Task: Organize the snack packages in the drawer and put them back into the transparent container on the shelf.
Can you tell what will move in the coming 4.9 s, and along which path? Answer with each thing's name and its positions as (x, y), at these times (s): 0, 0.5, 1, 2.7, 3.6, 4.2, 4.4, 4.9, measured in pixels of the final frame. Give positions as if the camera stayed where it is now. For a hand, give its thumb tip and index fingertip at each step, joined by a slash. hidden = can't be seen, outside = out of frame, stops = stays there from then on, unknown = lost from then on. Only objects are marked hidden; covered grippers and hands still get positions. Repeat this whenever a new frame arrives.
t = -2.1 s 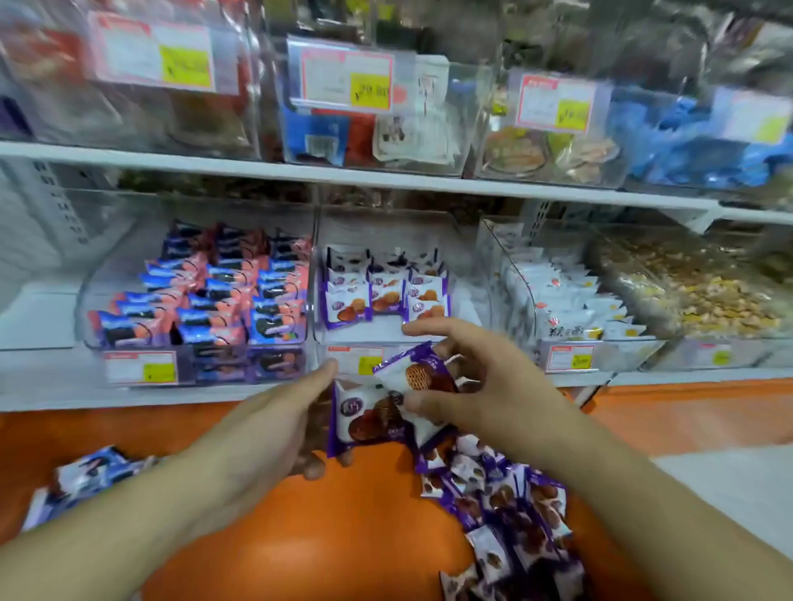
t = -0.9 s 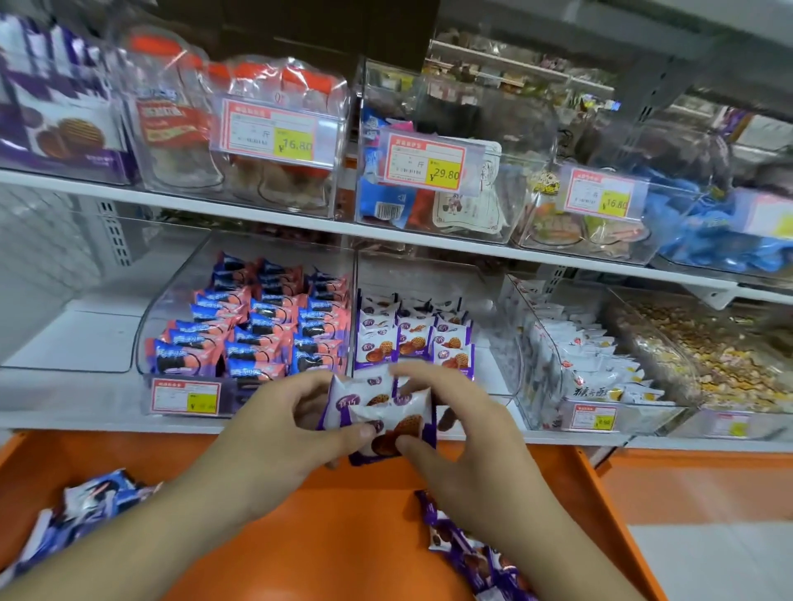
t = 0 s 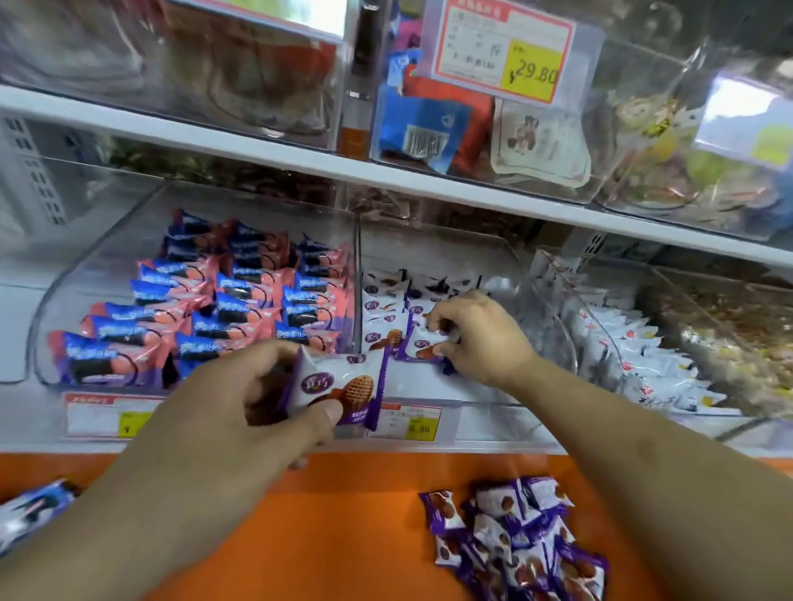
purple-white cookie packet: (337, 385) (348, 381) (407, 330) (382, 349) stops
purple-white cookie packet: hidden hidden hidden (503, 535) (495, 540) (468, 463) (447, 431) (429, 334)
purple-white cookie packet: (441, 509) (441, 509) (441, 509) (441, 509) (415, 549) (368, 441) (363, 432) (313, 367)
left hand: (351, 404)/(343, 360) (351, 398)/(343, 371) (368, 420)/(372, 318) (451, 573)/(460, 513) (434, 597)/(442, 551) (386, 546)/(367, 396) (375, 504)/(357, 393) (311, 393)/(292, 324)
right hand: (438, 352)/(436, 330) (430, 332)/(417, 305) (417, 337)/(417, 310) (519, 566)/(500, 512) (518, 552)/(491, 510) (469, 476)/(462, 403) (425, 480)/(441, 394) (438, 348)/(450, 326)

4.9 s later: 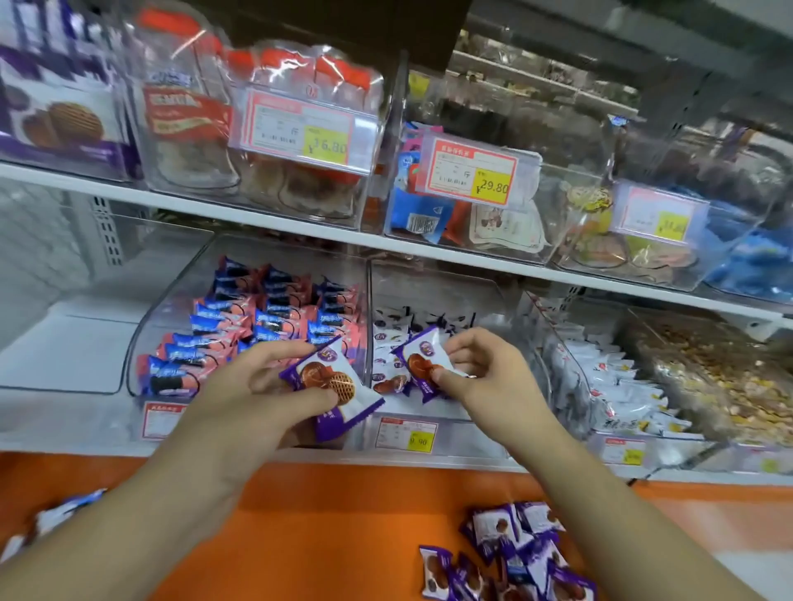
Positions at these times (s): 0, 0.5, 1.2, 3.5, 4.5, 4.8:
purple-white cookie packet: (426, 362) (394, 393) (394, 395) (394, 395) (394, 395) hidden
purple-white cookie packet: (332, 388) (331, 407) (351, 394) (436, 388) (436, 388) hidden
purple-white cookie packet: (436, 571) (436, 571) (436, 571) (439, 580) (417, 490) (387, 412)
purple-white cookie packet: hidden hidden hidden (489, 528) (462, 470) (444, 417)
left hand: (338, 402)/(324, 351) (338, 421)/(334, 368) (356, 411)/(349, 363) (447, 585)/(457, 546) (459, 522)/(458, 478) (403, 451)/(373, 375)
right hand: (433, 373)/(443, 355) (399, 392)/(392, 376) (416, 373)/(407, 362) (511, 571)/(483, 517) (466, 500)/(439, 449) (432, 445)/(433, 403)

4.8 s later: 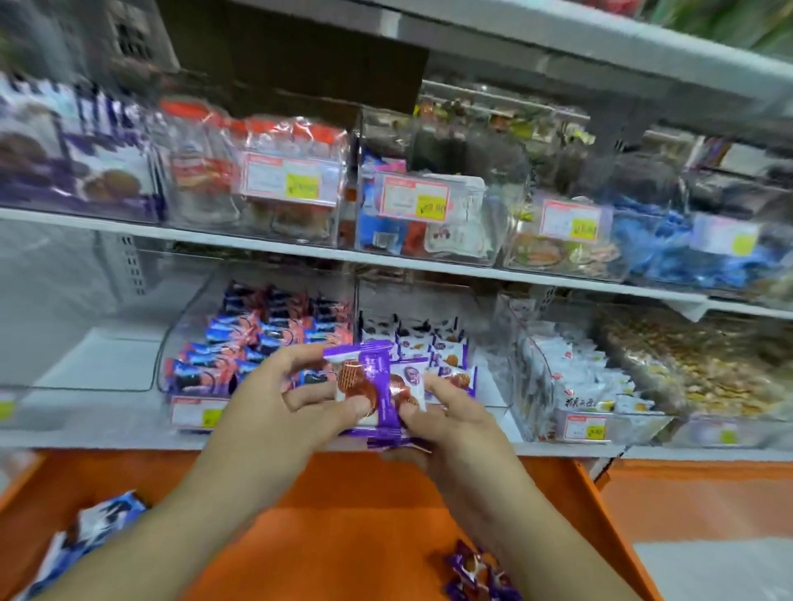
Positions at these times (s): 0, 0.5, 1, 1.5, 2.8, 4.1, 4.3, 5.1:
purple-white cookie packet: (363, 389) (363, 400) (436, 367) hidden hidden (420, 378) stops
purple-white cookie packet: (408, 390) (435, 386) (520, 357) (539, 354) (471, 374) (461, 409) stops
purple-white cookie packet: hidden hidden hidden hidden hidden (495, 534) (495, 534) (459, 551)
left hand: (367, 408)/(344, 354) (363, 414)/(359, 372) (432, 377)/(430, 356) (461, 388)/(458, 376) (467, 375)/(471, 353) (484, 414)/(488, 410) (477, 519)/(481, 508) (454, 564)/(461, 541)
right hand: (396, 410)/(401, 382) (440, 393)/(442, 376) (514, 358)/(517, 345) (538, 358)/(540, 348) (518, 363)/(522, 332) (543, 399)/(535, 403) (529, 491)/(521, 482) (548, 568)/(527, 536)

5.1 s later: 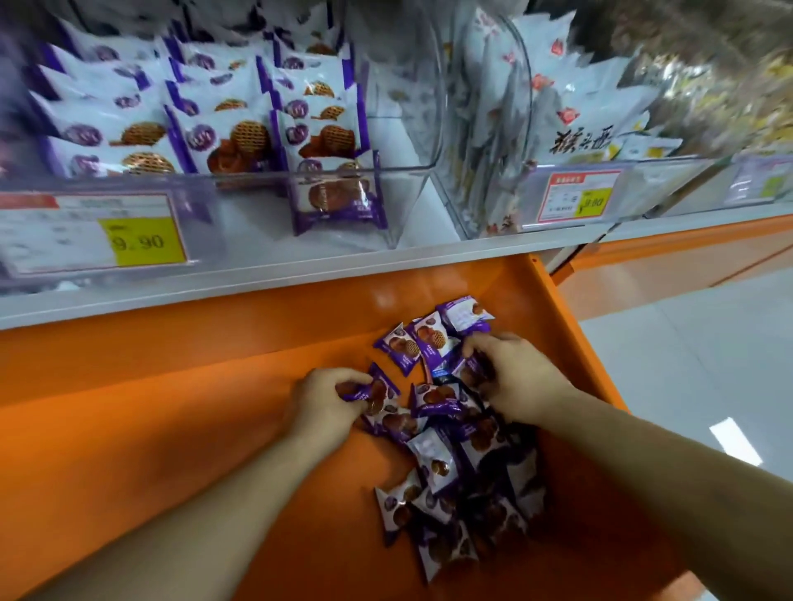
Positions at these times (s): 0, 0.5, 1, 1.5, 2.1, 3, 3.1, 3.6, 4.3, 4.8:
purple-white cookie packet: (372, 392) (139, 434) hidden outside outside outside outside hidden (74, 162) (74, 170)
purple-white cookie packet: (471, 367) (321, 326) outside (186, 131) (222, 141) (215, 163) (219, 164) (221, 172) stops
left hand: (367, 405)/(375, 378) (115, 597)/(195, 386) outside outside outside outside outside unknown
right hand: (485, 388)/(461, 358) (355, 368)/(290, 205) outside (216, 147)/(172, 99) (256, 142)/(241, 107) (236, 162)/(211, 121) (235, 164)/(206, 117) unknown

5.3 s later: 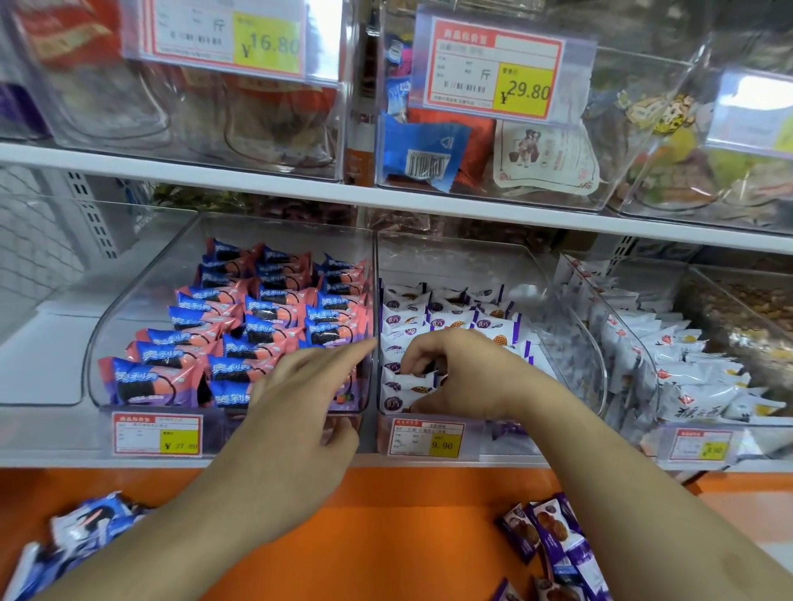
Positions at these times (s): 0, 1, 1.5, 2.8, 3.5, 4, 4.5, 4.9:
purple-white cookie packet: outside outside outside outside outside outside (551, 512) (558, 372)
purple-white cookie packet: hidden hidden hidden outside (554, 598) (561, 582) (641, 405) (713, 377)
right hand: (412, 408)/(404, 372) (430, 408)/(427, 381) (427, 408)/(436, 393) (575, 527)/(575, 512) outside/(554, 578) outside/(553, 561) (605, 403)/(627, 382) (696, 382)/(708, 360)

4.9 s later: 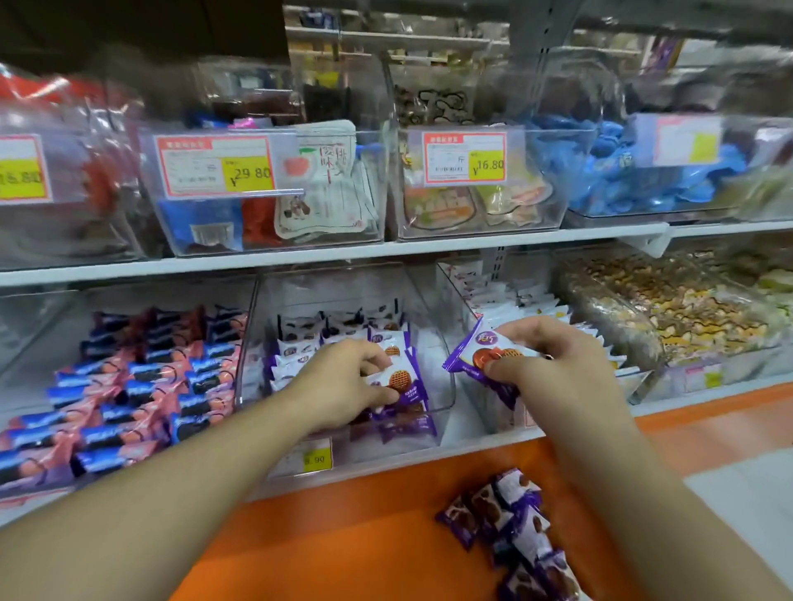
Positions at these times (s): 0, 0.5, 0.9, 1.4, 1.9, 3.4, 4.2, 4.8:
purple-white cookie packet: (396, 375) (424, 397) (419, 409) (418, 411) (409, 426) (409, 426) (409, 426) hidden
purple-white cookie packet: (491, 357) (477, 358) (478, 360) (477, 363) (470, 362) (407, 386) (413, 401) (406, 410)
left hand: (400, 398)/(391, 369) (417, 403)/(416, 392) (412, 412)/(415, 392) (415, 416)/(416, 392) (415, 376)/(422, 374) (403, 404)/(413, 395) (407, 413)/(420, 399) (429, 471)/(435, 465)
right hand: (490, 362)/(494, 342) (469, 354)/(479, 346) (468, 355)/(479, 346) (463, 356)/(476, 352) (458, 366)/(464, 349) (450, 371)/(438, 339) (449, 372)/(438, 341) (467, 404)/(450, 389)

